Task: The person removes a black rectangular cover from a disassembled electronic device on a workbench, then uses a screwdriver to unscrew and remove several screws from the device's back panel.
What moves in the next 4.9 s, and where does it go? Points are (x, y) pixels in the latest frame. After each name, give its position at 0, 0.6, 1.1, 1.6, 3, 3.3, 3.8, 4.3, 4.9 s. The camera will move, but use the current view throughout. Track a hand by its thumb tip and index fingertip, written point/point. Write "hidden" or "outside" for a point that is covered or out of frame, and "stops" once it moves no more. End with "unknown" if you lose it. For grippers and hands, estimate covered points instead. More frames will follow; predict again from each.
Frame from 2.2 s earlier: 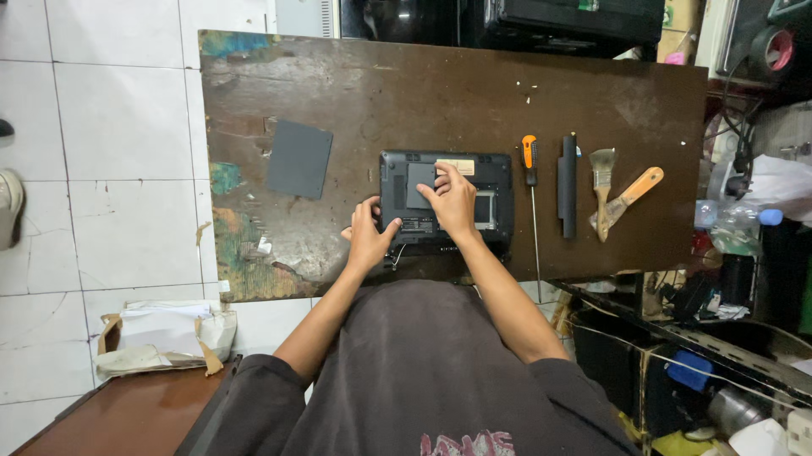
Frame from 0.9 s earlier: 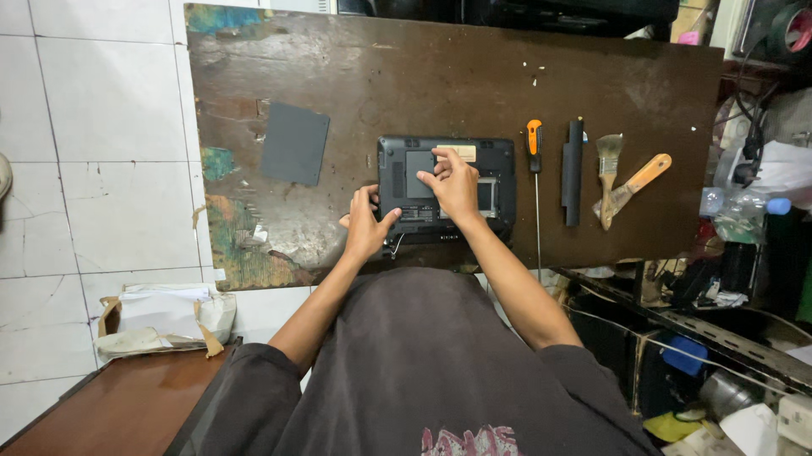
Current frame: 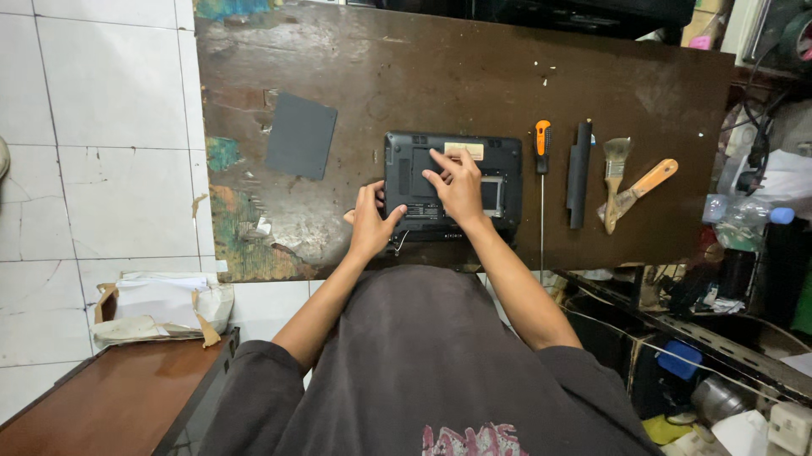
right hand: (426, 172)/(433, 150) (413, 191)/(422, 157) (454, 164)/(457, 148) (444, 157)/(438, 147) (429, 167)/(438, 146) (425, 166)/(435, 146) (425, 162)/(440, 146) (424, 161)/(436, 147) (424, 163)/(443, 148)

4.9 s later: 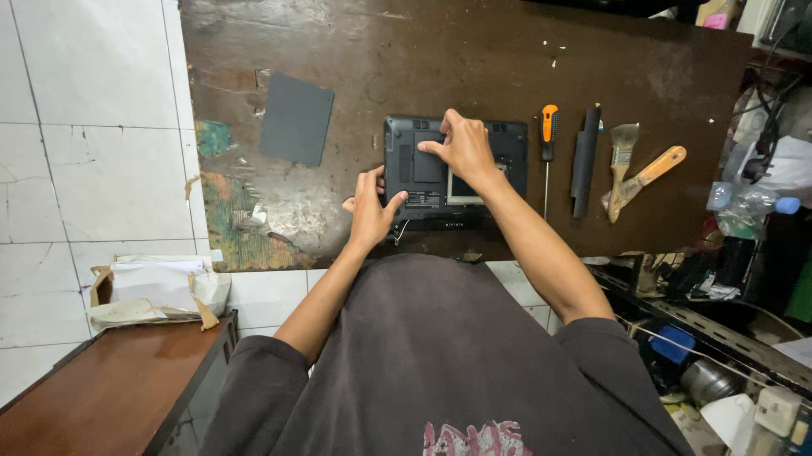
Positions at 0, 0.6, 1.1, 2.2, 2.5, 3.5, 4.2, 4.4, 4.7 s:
small black rectangular cover: (428, 156) (425, 157) (426, 157) (424, 149) (496, 130) (428, 154) (429, 154) (412, 157) (418, 156)
left hand: (405, 196)/(383, 169) (405, 196)/(382, 167) (417, 181)/(416, 148) (422, 174)/(406, 142) (372, 173)/(366, 153) (416, 183)/(416, 167) (414, 170)/(408, 157) (410, 161)/(402, 159) (416, 156)/(402, 141)
right hand: (424, 149)/(444, 134) (418, 149)/(432, 134) (430, 146)/(435, 131) (446, 133)/(450, 119) (511, 141)/(527, 115) (431, 165)/(436, 138) (444, 162)/(456, 162) (421, 183)/(433, 184) (453, 195)/(464, 188)

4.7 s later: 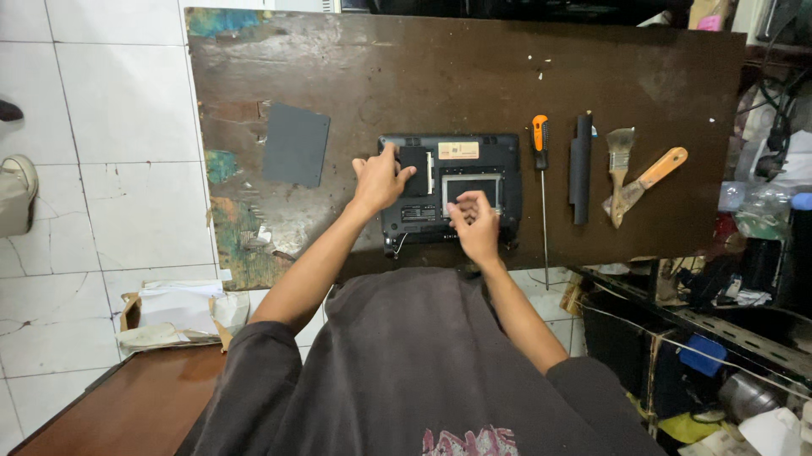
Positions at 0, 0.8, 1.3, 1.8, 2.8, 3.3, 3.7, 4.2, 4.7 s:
small black rectangular cover: (412, 171) (425, 176) (430, 178) (443, 183) (433, 185) (439, 189) (447, 189) stops
large dark gray cover panel: (296, 144) (296, 144) (296, 144) (296, 144) (296, 144) (296, 144) (296, 144) (296, 141) (285, 129)
left hand: (412, 172)/(398, 159) (420, 172)/(404, 156) (421, 171)/(403, 156) (422, 175)/(398, 161) (413, 189)/(379, 161) (418, 189)/(381, 163) (416, 191)/(380, 165) (299, 155)/(255, 149) (269, 137)/(260, 137)
right hand: (449, 207)/(460, 200) (445, 206)/(452, 202) (443, 208)/(450, 199) (447, 204)/(444, 192) (411, 162)/(418, 139) (422, 171)/(418, 137) (430, 217)/(424, 182) (484, 231)/(493, 194) (497, 221)/(509, 185)

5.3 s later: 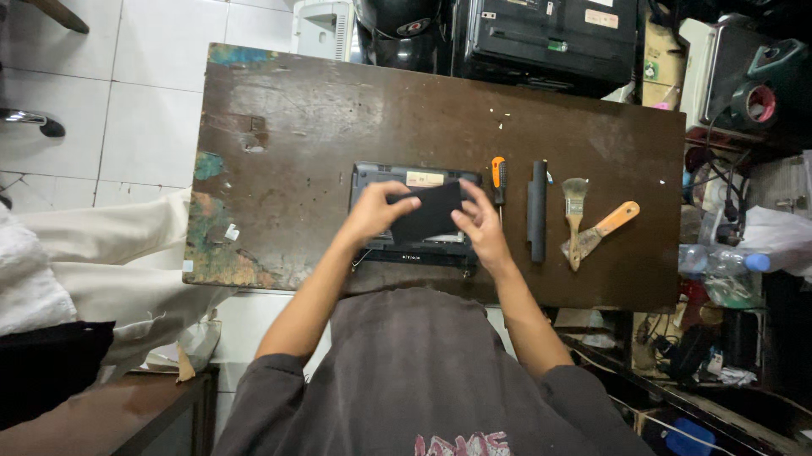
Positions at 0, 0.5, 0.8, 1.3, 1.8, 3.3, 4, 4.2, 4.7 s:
large dark gray cover panel: (428, 213) (444, 235) (441, 223) (433, 228) (431, 262) (437, 262) (443, 269) (443, 270) (548, 219)
left hand: (419, 203)/(415, 197) (424, 260)/(407, 220) (420, 246)/(408, 212) (397, 215)/(398, 206) (449, 226)/(448, 221) (414, 290)/(411, 266) (417, 298)/(411, 281) (417, 297)/(412, 281) (331, 216)/(332, 207)
right hand: (452, 214)/(461, 181) (460, 234)/(469, 219) (454, 224)/(464, 208) (464, 238)/(464, 234) (462, 263)/(460, 249) (451, 301)/(465, 254) (456, 300)/(452, 265) (455, 300)/(451, 267) (551, 245)/(559, 233)

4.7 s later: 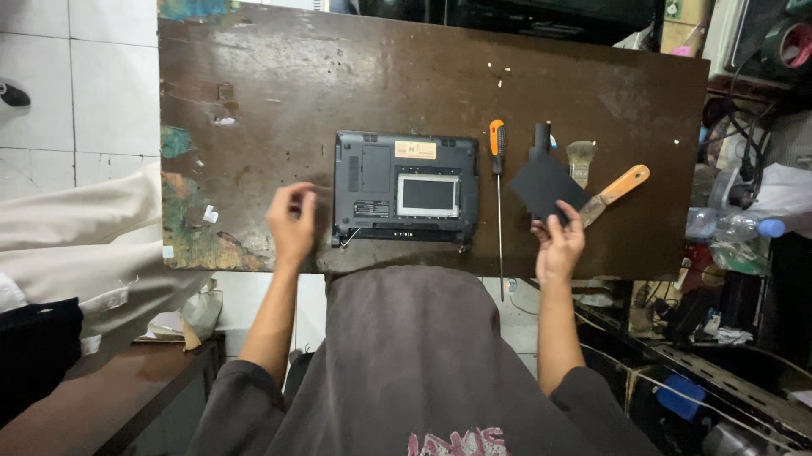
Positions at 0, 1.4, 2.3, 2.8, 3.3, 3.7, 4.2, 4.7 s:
large dark gray cover panel: (548, 190) (548, 191) (537, 177) stops
long screwdriver with orange and black handle: (500, 194) (500, 194) (506, 187) (694, 207) (613, 235) (621, 240) (625, 247) (620, 254)
left hand: (311, 194)/(311, 185) (321, 175)/(319, 162) (400, 198)/(401, 189) (425, 198)/(423, 191) (435, 188)/(433, 182) stops
right hand: (551, 216)/(561, 203) (525, 214)/(541, 188) (501, 162)/(516, 142) (790, 235)/outside (654, 247)/(687, 246) (661, 254)/(697, 252) (667, 258)/(689, 270) (661, 276)/(701, 270)

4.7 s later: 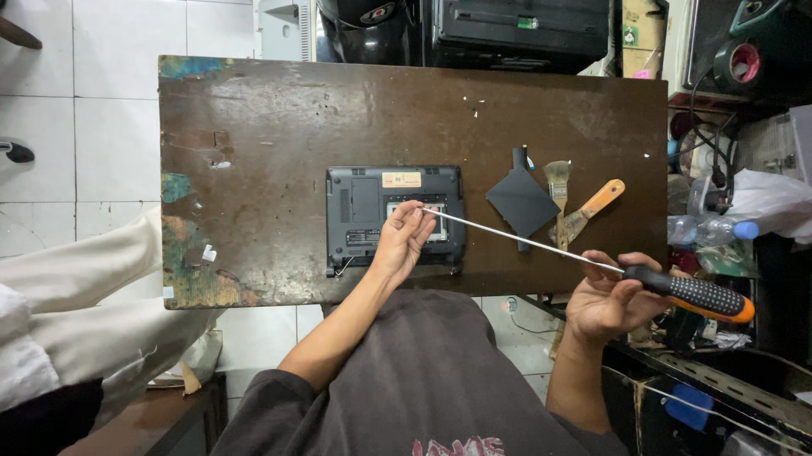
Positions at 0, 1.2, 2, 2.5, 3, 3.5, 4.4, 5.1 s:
long screwdriver with orange and black handle: (599, 263) (594, 260) (502, 205) (498, 203) (496, 203) (499, 204) (507, 208) (498, 212)
left hand: (420, 213)/(420, 206) (422, 220)/(424, 207) (402, 214)/(399, 193) (402, 212)/(400, 197) (403, 213)/(400, 200) (401, 208)/(400, 202) stops
right hand: (637, 281)/(674, 273) (623, 278)/(678, 266) (516, 208)/(559, 192) (511, 207)/(552, 189) (509, 208)/(549, 190) (512, 210)/(551, 193) (521, 214)/(562, 196) (511, 220)/(552, 195)

